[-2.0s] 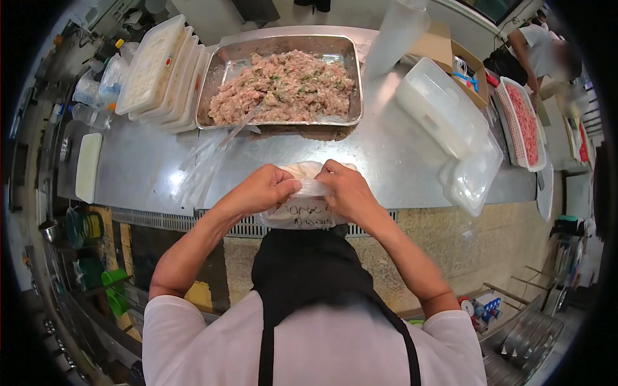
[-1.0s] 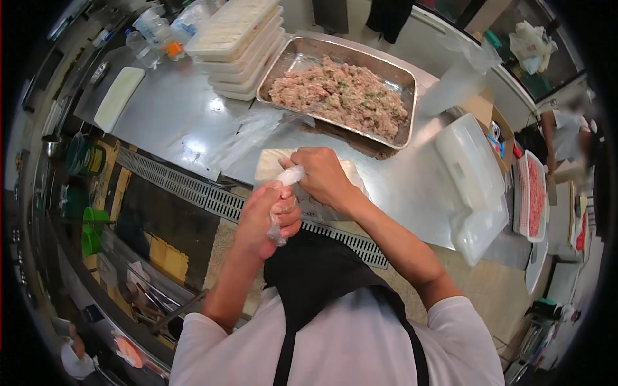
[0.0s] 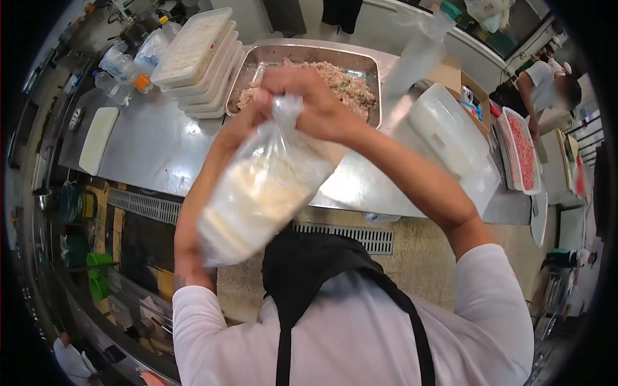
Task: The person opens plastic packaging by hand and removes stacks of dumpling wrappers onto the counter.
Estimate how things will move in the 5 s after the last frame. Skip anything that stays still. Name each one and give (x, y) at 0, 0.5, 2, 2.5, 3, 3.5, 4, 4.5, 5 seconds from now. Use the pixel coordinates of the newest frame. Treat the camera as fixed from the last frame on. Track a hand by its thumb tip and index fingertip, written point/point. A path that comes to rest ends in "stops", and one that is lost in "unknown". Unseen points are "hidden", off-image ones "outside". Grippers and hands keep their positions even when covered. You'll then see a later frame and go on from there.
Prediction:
clear plastic bag of dumpling wrappers: (261, 193) (299, 175) (309, 165) (309, 162) (313, 165) stops
left hand: (285, 140)/(293, 113) (310, 144)/(315, 138) (310, 134)/(304, 123) (311, 129)/(304, 117) (310, 133)/(306, 126) (307, 130)/(306, 125) (307, 134)/(308, 120) stops
right hand: (256, 98)/(269, 108) (313, 129)/(314, 132) (317, 133)/(311, 120) (313, 127)/(307, 114) (313, 132)/(317, 113) (314, 136)/(322, 116) (310, 132)/(318, 119) (312, 129)/(319, 124) (316, 134)/(319, 127)

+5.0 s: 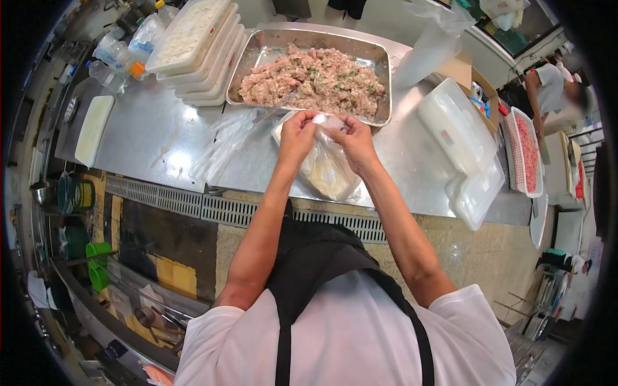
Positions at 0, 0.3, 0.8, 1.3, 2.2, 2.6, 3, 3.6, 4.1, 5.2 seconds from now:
clear plastic bag of dumpling wrappers: (321, 162) (320, 162) (319, 159) (326, 160) (321, 152) (328, 150) (331, 142) (322, 144) (324, 149) (325, 147)
left hand: (316, 125)/(320, 117) (312, 121)/(318, 115) (320, 114)/(324, 110) (331, 129)/(331, 116) (346, 108)/(341, 91) (353, 95)/(349, 72) (322, 71)/(315, 67) (313, 102)/(314, 89) (315, 106)/(309, 93) (317, 94)/(318, 87)
right hand: (325, 129)/(328, 122) (327, 144)/(327, 136) (320, 126)/(333, 105) (327, 106)/(331, 105) (366, 99)/(374, 81) (365, 100)/(370, 93) (352, 106)/(362, 95) (345, 113)/(341, 100) (335, 111)/(336, 100) (336, 102)/(337, 97)

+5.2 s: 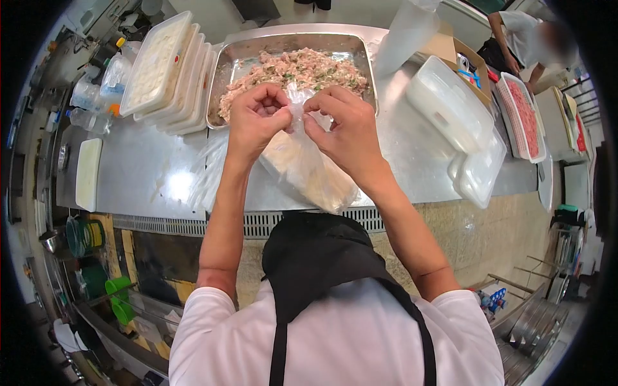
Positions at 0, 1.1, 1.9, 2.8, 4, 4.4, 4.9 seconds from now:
left hand: (290, 112)/(289, 105) (288, 122)/(290, 104) (288, 125)/(287, 102) (288, 123)/(284, 95) (287, 107)/(278, 91) (252, 88)/(242, 81) (299, 111)/(304, 103)
right hand: (311, 118)/(311, 113) (311, 128)/(312, 118) (307, 135)/(304, 124) (309, 127)/(308, 116) (298, 116)/(303, 104) (340, 114)/(340, 105) (326, 112)/(323, 103)

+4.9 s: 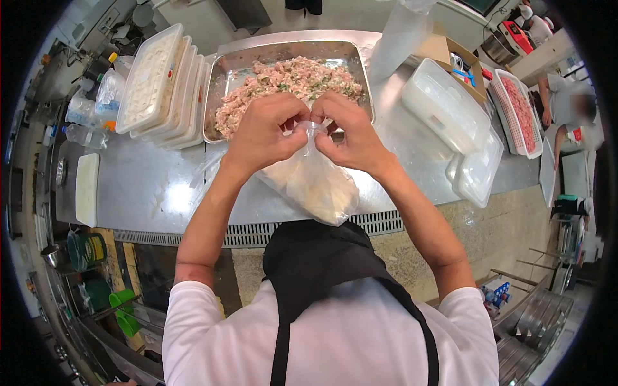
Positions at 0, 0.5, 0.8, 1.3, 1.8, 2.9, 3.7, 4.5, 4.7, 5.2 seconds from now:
clear plastic bag of dumpling wrappers: (311, 179) (307, 174) (308, 174) (313, 171) (312, 174) (297, 169) (289, 157) (305, 158) (325, 165) (319, 171)
left hand: (296, 128)/(302, 120) (278, 119)/(282, 114) (275, 109)/(262, 85) (277, 135)/(268, 126) (260, 143)/(253, 134) (252, 139)/(236, 102) (334, 154)/(340, 149) (348, 117)/(345, 101) (306, 100)/(311, 93) (361, 171)/(380, 139)
right hand: (324, 128)/(321, 120) (319, 136)/(319, 123) (310, 131)/(321, 113) (369, 96)/(370, 91) (362, 94)/(354, 83) (298, 142)/(306, 128) (320, 128)/(356, 87) (327, 154)/(316, 135) (313, 162)/(306, 159) (300, 158)/(296, 156)

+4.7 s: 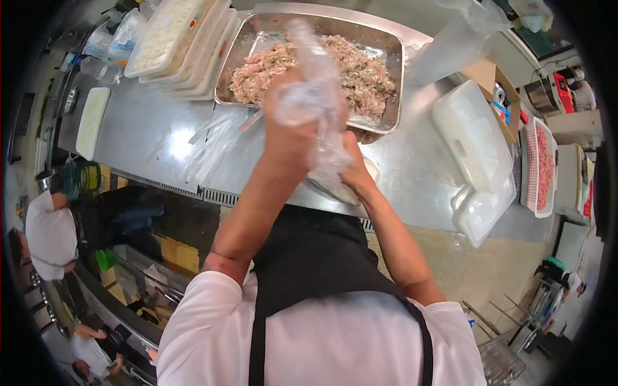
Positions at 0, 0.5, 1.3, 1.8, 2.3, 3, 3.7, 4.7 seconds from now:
clear plastic bag of dumpling wrappers: (328, 169) (321, 171) (312, 173) (315, 175) (313, 179) (304, 198) (163, 346) (229, 353)
left hand: (324, 97)/(333, 89) (359, 218)/(395, 191) (222, 198)/(222, 193) (284, 171)/(299, 145) (242, 182)/(240, 178) (253, 247)/(252, 261) (267, 376)/(280, 365) (166, 228)/(161, 228)
right hand: (319, 156)/(312, 150) (307, 146)/(303, 142) (306, 163)/(299, 160) (313, 151)/(304, 145) (314, 180)/(305, 172) (317, 183)/(316, 177) (128, 339)/(138, 322) outside/(172, 351)

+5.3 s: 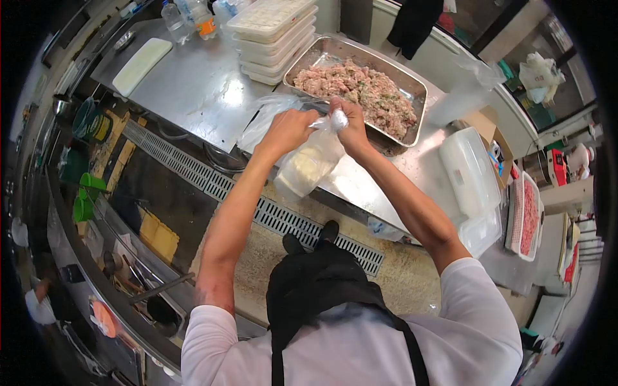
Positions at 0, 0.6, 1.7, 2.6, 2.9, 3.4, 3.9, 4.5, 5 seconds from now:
clear plastic bag of dumpling wrappers: (309, 162) (317, 143) (321, 138) (328, 137) (328, 136) (329, 138) (334, 134) (358, 131) (313, 138)
left hand: (310, 128)/(310, 121) (320, 125)/(307, 108) (314, 106)/(307, 100) (318, 107)/(312, 99) (324, 109)/(315, 97) (330, 103)/(322, 98) (333, 89)/(327, 85) (343, 69)/(335, 81) (293, 144)/(276, 121)
right hand: (330, 100)/(333, 120) (314, 88)/(312, 101) (317, 108)/(314, 105) (322, 105)/(316, 105) (323, 102)/(324, 104) (327, 103)/(319, 103) (320, 123)/(323, 111) (321, 124)/(317, 118) (338, 154)/(334, 118)

